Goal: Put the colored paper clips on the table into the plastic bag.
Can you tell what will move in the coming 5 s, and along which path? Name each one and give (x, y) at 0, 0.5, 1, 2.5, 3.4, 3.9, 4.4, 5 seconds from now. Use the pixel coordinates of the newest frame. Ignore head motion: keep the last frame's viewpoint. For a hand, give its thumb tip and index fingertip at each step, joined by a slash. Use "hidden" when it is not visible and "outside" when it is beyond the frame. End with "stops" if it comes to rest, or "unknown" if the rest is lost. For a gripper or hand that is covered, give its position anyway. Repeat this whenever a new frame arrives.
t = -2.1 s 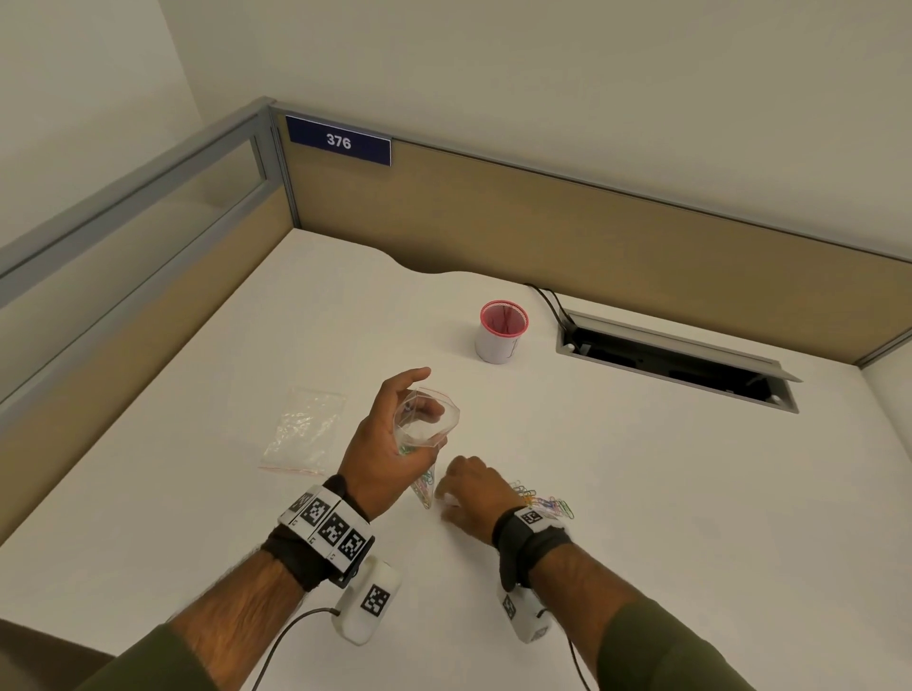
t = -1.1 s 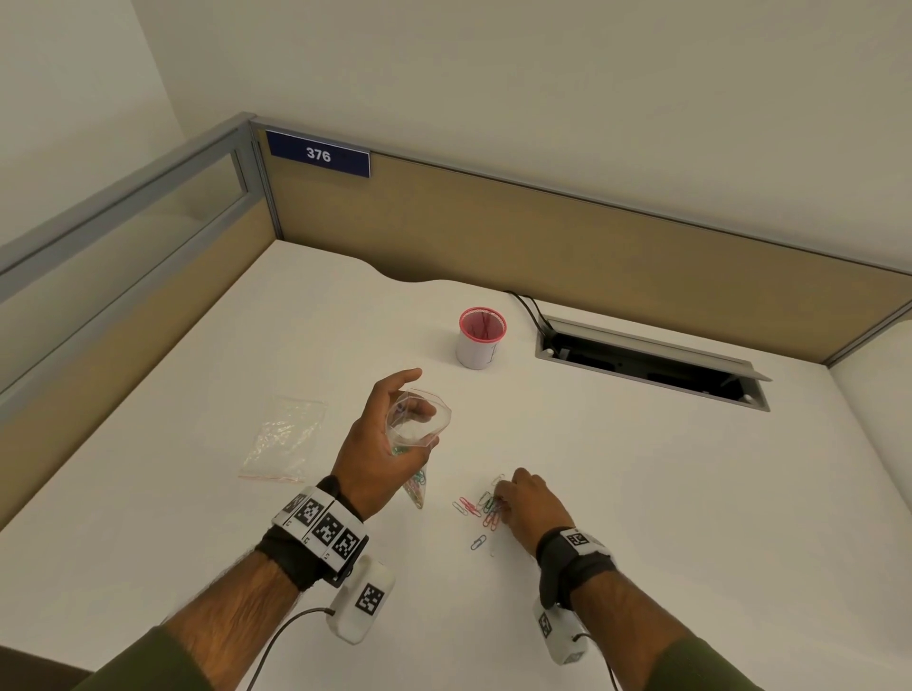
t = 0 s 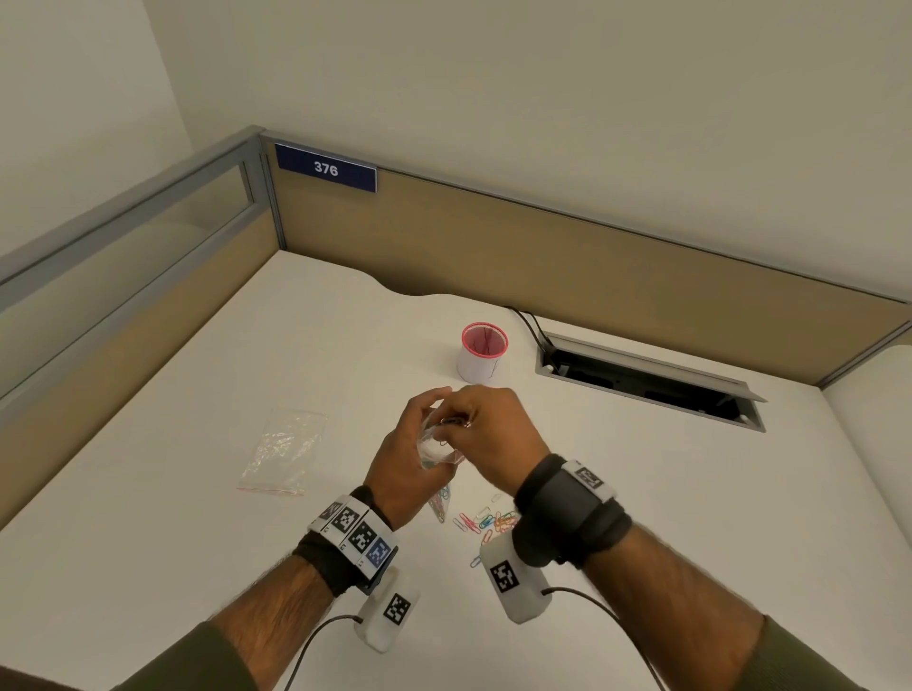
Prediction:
clear plastic zip bag: (439, 462) (432, 460) (437, 448) (416, 458) (413, 452) (413, 447) (434, 451) (431, 454)
colored paper clips: (486, 524) (486, 524) (486, 524) (479, 529) (469, 533) (474, 529) (486, 535) (486, 535)
left hand: (457, 456)/(448, 395) (450, 455)/(440, 403) (464, 460)/(433, 392) (440, 455)/(424, 432) (437, 452)/(422, 428) (436, 446)/(421, 422) (458, 451)/(442, 429) (459, 453)/(452, 424)
right hand: (433, 428)/(428, 425) (433, 415)/(427, 417) (450, 409)/(451, 415) (487, 529)/(502, 516) (474, 555)/(466, 515) (498, 520)/(493, 520) (529, 431)/(523, 427) (443, 433)/(427, 435)

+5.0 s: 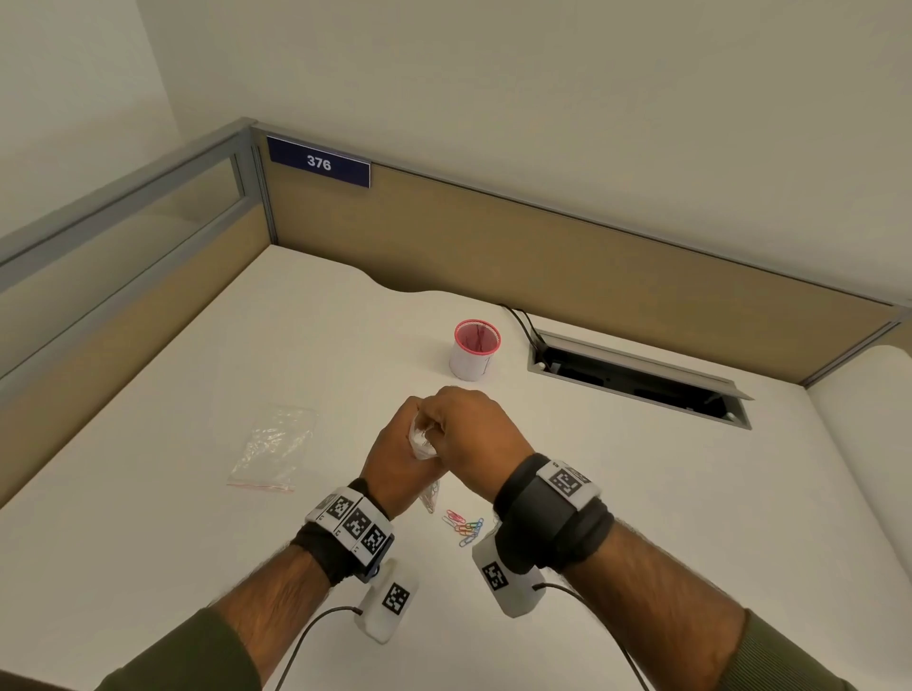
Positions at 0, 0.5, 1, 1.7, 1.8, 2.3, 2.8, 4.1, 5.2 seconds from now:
clear plastic zip bag: (425, 450) (427, 449) (373, 451) (380, 451) (384, 452) (391, 449) (400, 449) (426, 456) (371, 450)
colored paper clips: (466, 527) (466, 527) (478, 529) (472, 524) (489, 534) (486, 534) (487, 539) (462, 518) (472, 542)
left hand: (452, 449)/(446, 420) (448, 449)/(431, 427) (398, 451)/(386, 426) (406, 452)/(393, 427) (409, 453)/(395, 429) (417, 450)/(403, 424) (425, 448)/(409, 424) (459, 455)/(443, 426) (392, 449)/(377, 424)
right hand: (437, 429)/(421, 431) (500, 415)/(487, 412) (497, 539)/(505, 527) (494, 531)/(487, 523) (510, 531)/(505, 503) (497, 558)/(485, 525) (507, 540)/(497, 543) (433, 430)/(422, 422) (452, 513)/(445, 505)

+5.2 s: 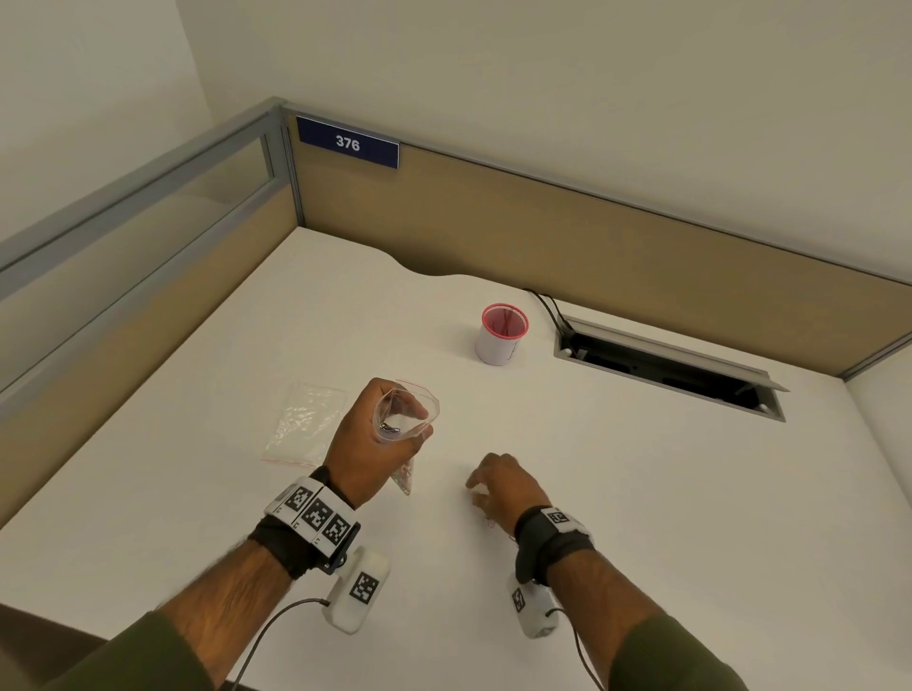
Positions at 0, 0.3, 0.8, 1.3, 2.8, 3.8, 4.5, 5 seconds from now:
clear plastic zip bag: (406, 429) (409, 429) (427, 431) (426, 428) (457, 436) (433, 437) (436, 434) (444, 435)
colored paper clips: (499, 524) (500, 528) (501, 525) (493, 525) (520, 526) (520, 526) (431, 484) (438, 484)
left hand: (427, 428)/(412, 403) (431, 427)/(416, 402) (448, 430)/(433, 404) (448, 425)/(433, 400) (475, 434)/(463, 411) (454, 434)/(439, 407) (456, 433)/(443, 406) (466, 434)/(452, 404)
right hand: (479, 494)/(472, 487) (514, 510)/(502, 506) (513, 527)/(508, 506) (509, 523)/(503, 523) (497, 393)/(490, 392) (535, 541)/(549, 520) (528, 518)/(523, 518) (534, 519)/(526, 519)

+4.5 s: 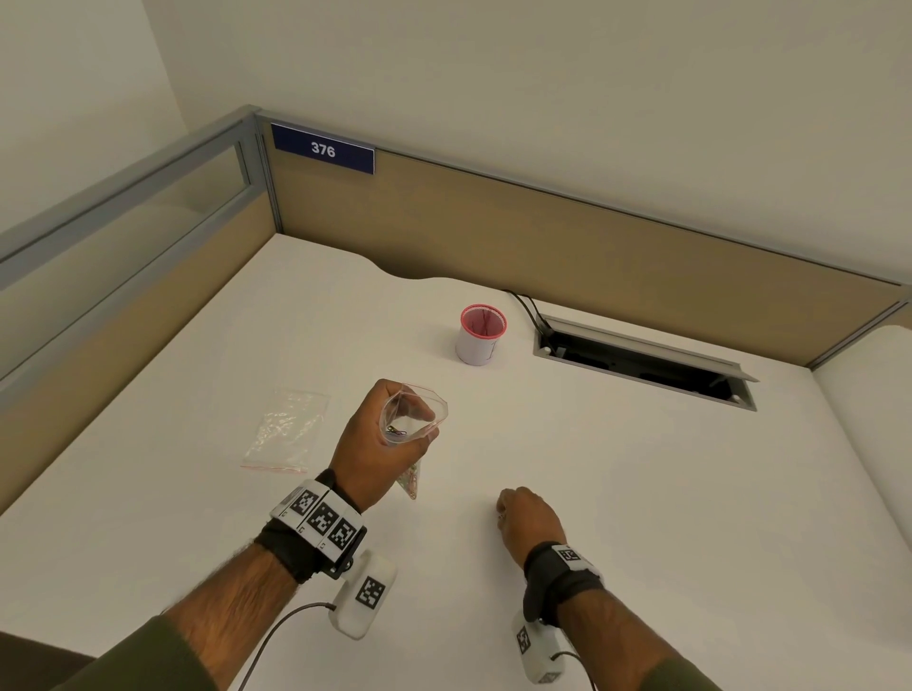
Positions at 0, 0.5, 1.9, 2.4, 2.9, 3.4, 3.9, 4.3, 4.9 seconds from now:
clear plastic zip bag: (412, 432) (420, 432) (433, 435) (421, 430) (423, 429) (420, 426) stops
left hand: (432, 430)/(419, 404) (441, 430)/(428, 402) (452, 435)/(440, 409) (441, 428)/(428, 403) (442, 426)/(429, 402) (439, 423)/(426, 399) stops
right hand: (509, 513)/(505, 514) (515, 514)/(508, 514) (527, 495)/(527, 491) (519, 513)/(520, 515) (511, 509)/(517, 511) (509, 504)/(510, 506) (505, 498)/(510, 501) (507, 511)/(505, 504) (506, 490)/(494, 484)

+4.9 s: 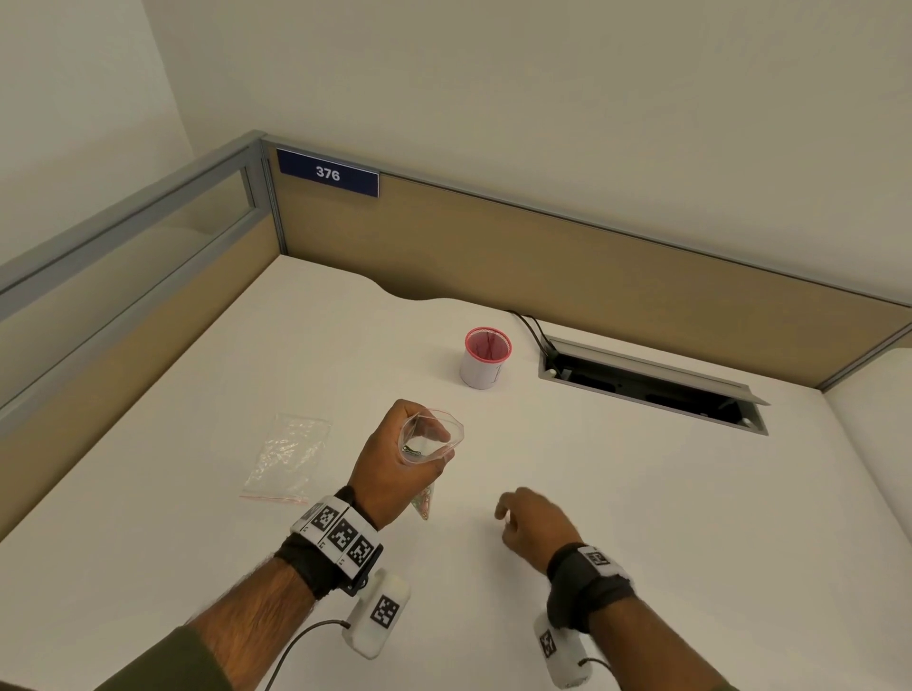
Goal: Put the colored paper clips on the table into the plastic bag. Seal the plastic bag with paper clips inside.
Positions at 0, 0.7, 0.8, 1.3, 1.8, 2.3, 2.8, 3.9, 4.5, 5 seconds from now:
clear plastic zip bag: (428, 454) (448, 453) (446, 452) (459, 462) (469, 460) (488, 455) (484, 444) (499, 462) (505, 472) (504, 463)
colored paper clips: (423, 503) (442, 504) (440, 503) (459, 489) (462, 478) (481, 471) (475, 463) (497, 480) stops
left hand: (446, 452)/(433, 427) (471, 451)/(453, 423) (470, 451)/(452, 422) (452, 442)/(443, 404) (463, 420)/(460, 427) (477, 416)/(479, 425) (466, 400)/(468, 412) (495, 422)/(492, 424) (505, 434)/(499, 436) (474, 427)/(467, 432)
right hand: (513, 522)/(500, 515) (474, 459)/(463, 444) (471, 471)/(456, 454) (488, 433)/(478, 434) (518, 451)/(519, 441) (514, 458)/(518, 441) (510, 447)/(508, 441) (522, 424)/(518, 429) (518, 426)/(519, 435) (543, 432)/(545, 445)

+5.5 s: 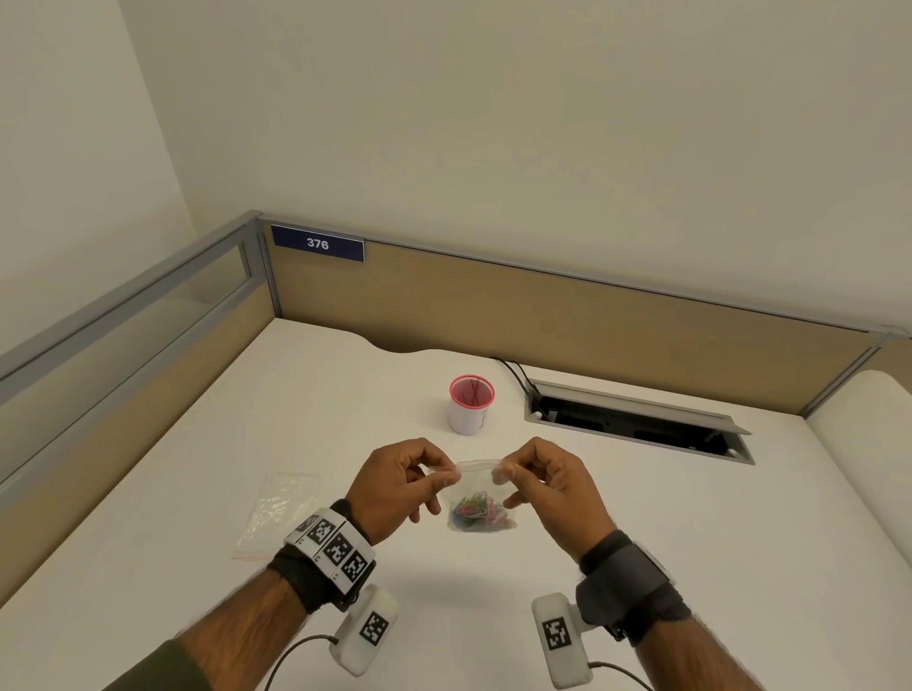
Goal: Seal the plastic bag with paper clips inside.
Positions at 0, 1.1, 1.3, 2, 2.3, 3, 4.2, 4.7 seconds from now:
clear plastic zip bag: (479, 496) (461, 506) (463, 504) (450, 510) (449, 506) (467, 511) (459, 514) (457, 518)
colored paper clips: (479, 513) (460, 517) (461, 517) (447, 519) (442, 520) (466, 521) (459, 525) (455, 534)
left hand: (452, 475)/(446, 474) (449, 474)/(444, 472) (448, 471)/(440, 470) (442, 473)/(441, 473) (434, 465)/(428, 469) (467, 491)/(466, 477) (467, 484)/(464, 483) (464, 483)/(459, 486)
right hand: (510, 467)/(507, 475) (469, 475)/(470, 476) (473, 474)/(473, 476) (456, 476)/(457, 477) (476, 479)/(472, 478) (477, 476)/(475, 480) (481, 481)/(484, 482) (479, 483)/(485, 489)

